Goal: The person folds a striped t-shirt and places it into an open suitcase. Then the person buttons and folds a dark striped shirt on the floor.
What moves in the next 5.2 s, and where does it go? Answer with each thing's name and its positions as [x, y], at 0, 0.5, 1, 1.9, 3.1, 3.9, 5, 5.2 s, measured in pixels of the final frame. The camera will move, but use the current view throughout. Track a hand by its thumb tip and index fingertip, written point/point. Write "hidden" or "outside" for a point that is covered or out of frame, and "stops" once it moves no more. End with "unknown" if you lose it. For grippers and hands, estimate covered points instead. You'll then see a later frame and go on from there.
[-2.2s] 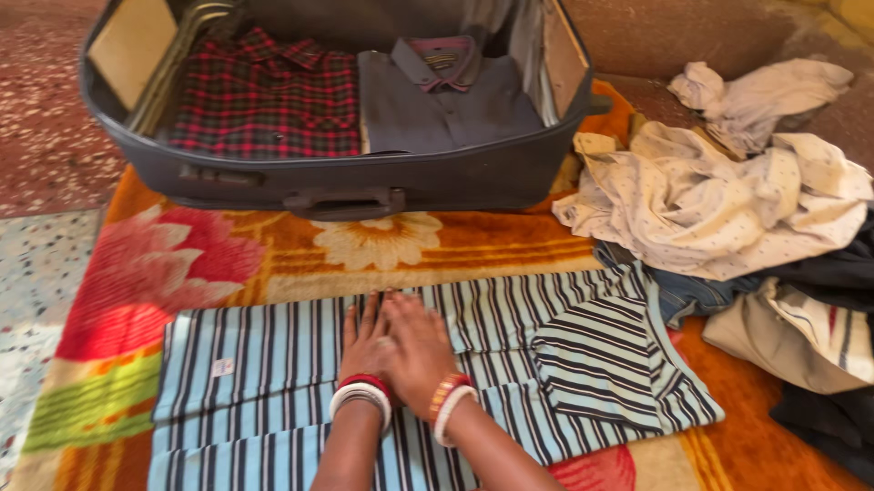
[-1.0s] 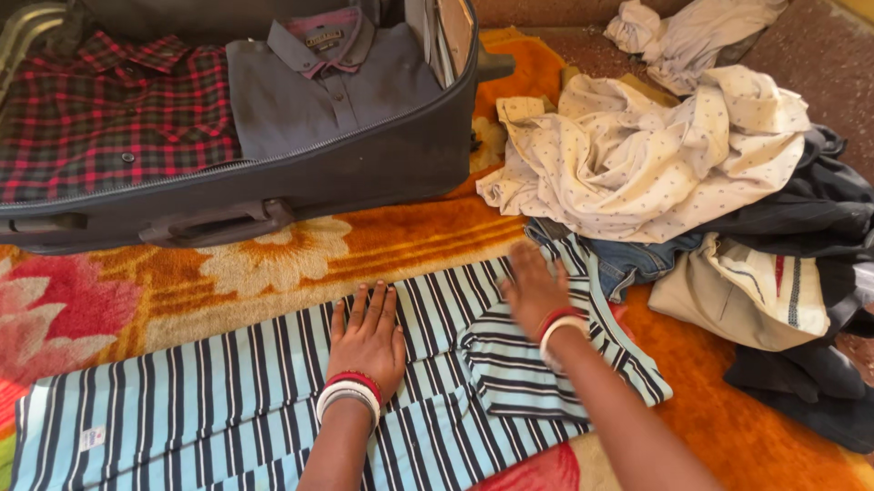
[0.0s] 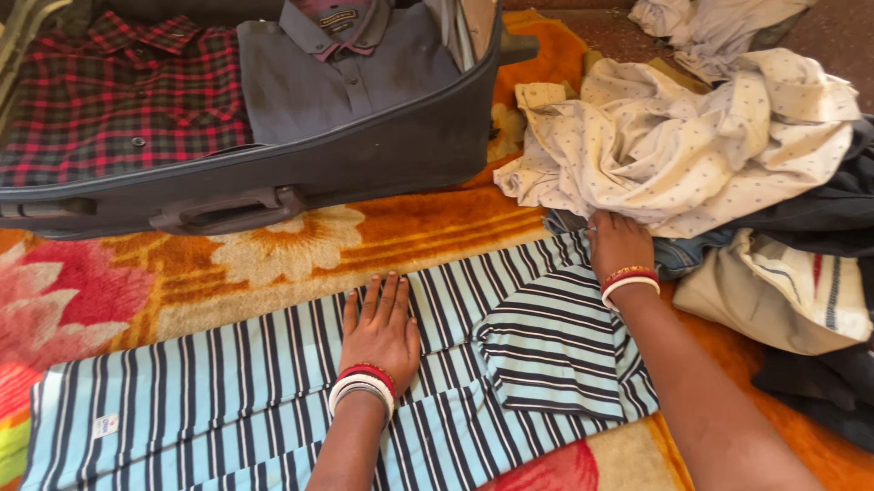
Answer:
light blue striped t-shirt: [362, 389] [362, 389] [362, 389] [378, 403] [376, 426] [449, 390] [466, 378] [466, 378]
left hand: [411, 320]/[400, 277] [413, 322]/[401, 279] [356, 359]/[332, 314] [144, 419]/[125, 406] [126, 390]/[168, 423] [315, 483]/[287, 398] [229, 312]/[238, 301] [244, 329]/[243, 311]
right hand: [589, 227]/[594, 220] [466, 333]/[468, 288] [475, 344]/[481, 298] [236, 460]/[242, 395] [180, 445]/[192, 421] [317, 418]/[329, 363] stops

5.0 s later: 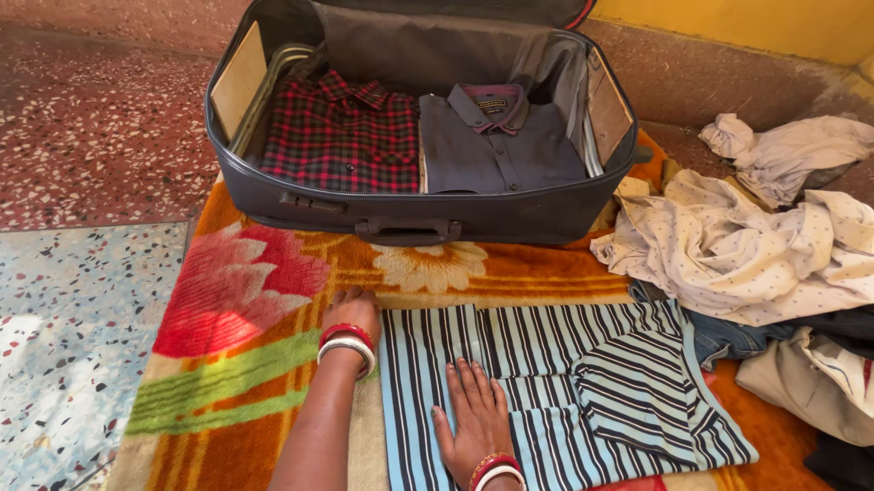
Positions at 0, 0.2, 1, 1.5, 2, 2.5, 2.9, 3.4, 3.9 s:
light blue striped t-shirt: [553, 396] [553, 396] [553, 396] [553, 396] [553, 396] [537, 400] [540, 400] [512, 397] [491, 428]
left hand: [369, 308]/[372, 302] [381, 323]/[378, 310] [424, 375]/[402, 318] [435, 360]/[389, 317] [440, 434]/[394, 391] [396, 386]/[366, 377] [408, 381]/[390, 359] [375, 359]/[371, 327] [376, 348]/[360, 313]
right hand: [440, 407]/[454, 365] [439, 409]/[453, 366] [410, 355]/[413, 323] [468, 340]/[489, 305] [471, 465]/[488, 413] [477, 439]/[477, 410] [461, 403]/[460, 379] [402, 402]/[399, 372] [474, 408]/[451, 384]

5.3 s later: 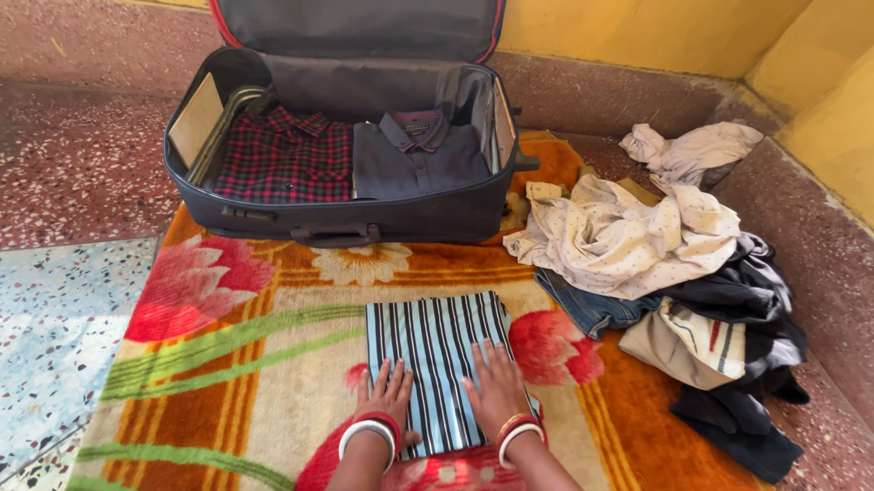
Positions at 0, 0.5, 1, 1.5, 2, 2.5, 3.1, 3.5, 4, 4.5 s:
light blue striped t-shirt: [444, 371] [445, 375] [444, 379] [427, 356] [428, 330] [389, 329] [417, 377] [414, 447] [406, 408] [390, 384]
left hand: [418, 438]/[407, 368] [410, 455]/[392, 390] [488, 448]/[466, 379] [466, 353]/[473, 333] [442, 339]/[456, 319] [347, 305]/[365, 279] [332, 338]/[335, 321] [336, 380]/[331, 357] [328, 346]/[327, 328] [360, 354]/[348, 318]
right hand: [465, 379]/[477, 345] [506, 404]/[525, 372] [512, 389]/[519, 388] [500, 339]/[497, 339] [508, 337]/[509, 288] [489, 291]/[483, 273] [535, 344]/[534, 324] [510, 369]/[511, 350] [479, 324]/[477, 312] [432, 342]/[439, 306]

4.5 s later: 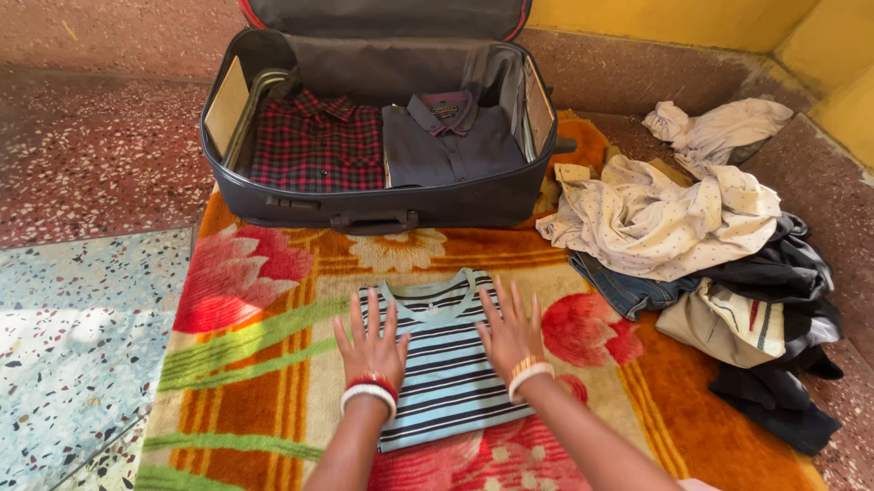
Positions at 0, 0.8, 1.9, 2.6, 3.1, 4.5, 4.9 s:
left hand: [407, 333]/[392, 299] [396, 412]/[372, 373] [424, 443]/[421, 395] [390, 426]/[390, 389] [426, 408]/[405, 364] [386, 355]/[361, 354] [389, 356]/[369, 352]
right hand: [475, 321]/[481, 285] [516, 391]/[521, 355] [515, 422]/[498, 379] [514, 436]/[494, 401] [451, 410]/[451, 370] [493, 354]/[512, 332] [487, 359]/[500, 347]

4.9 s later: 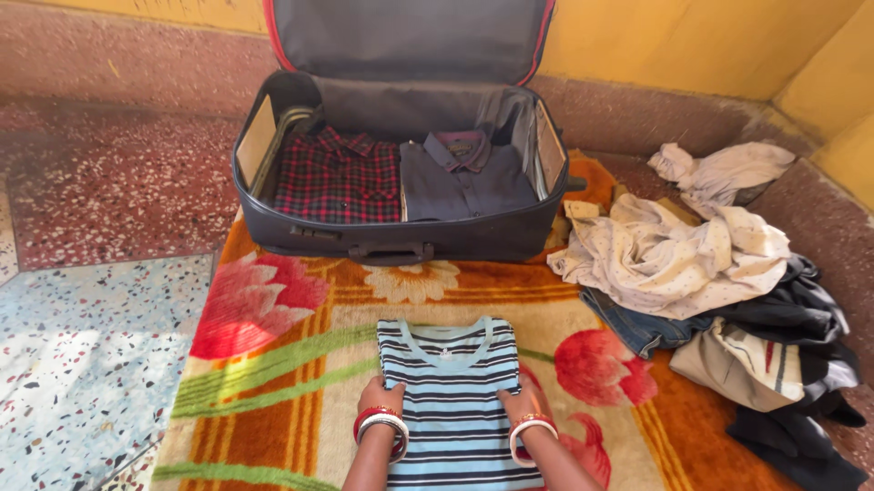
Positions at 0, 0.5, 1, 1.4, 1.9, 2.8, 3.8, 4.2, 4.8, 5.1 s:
light blue striped t-shirt: [451, 402] [458, 377] [480, 294] [478, 299] [435, 292] [423, 254] [364, 180] [359, 187] [354, 176] [354, 176]
left hand: [402, 383]/[382, 379] [406, 345]/[392, 330] [404, 254]/[392, 235] [386, 252]/[369, 223] [331, 248]/[317, 220] [346, 216]/[360, 200] [304, 150]/[314, 131] [314, 168]/[316, 139] [348, 203]/[322, 177] [362, 188]/[336, 154]
right hand: [500, 390]/[513, 379] [508, 362]/[522, 343] [561, 279]/[568, 259] [577, 283]/[592, 250] [535, 273]/[546, 239] [490, 224]/[494, 204] [416, 164]/[415, 152] [402, 181]/[409, 155] [391, 195]/[397, 180] [400, 188]/[404, 164]

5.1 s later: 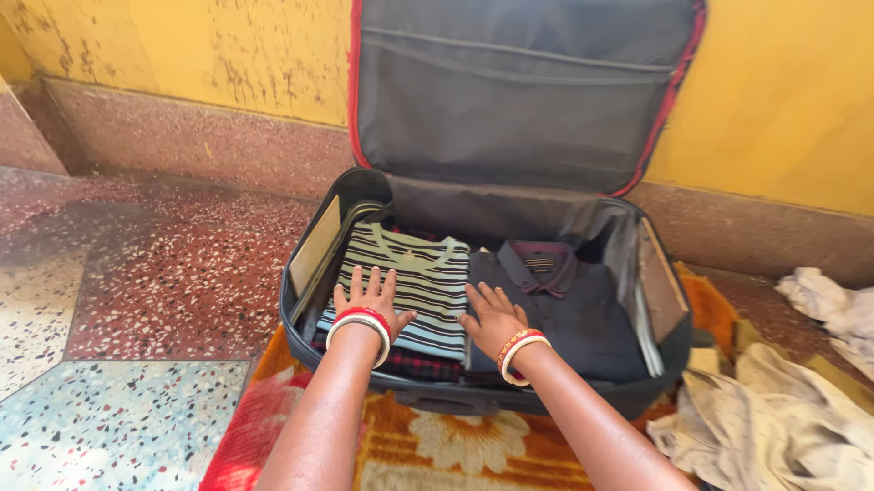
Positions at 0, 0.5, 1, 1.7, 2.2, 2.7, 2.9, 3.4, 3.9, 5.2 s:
left hand: [416, 315]/[392, 269] [536, 409]/[505, 330] outside/[669, 488] outside outside outside outside outside outside outside
right hand: [462, 318]/[469, 285] [602, 403]/[614, 353] outside/[801, 490] outside outside outside outside outside outside outside

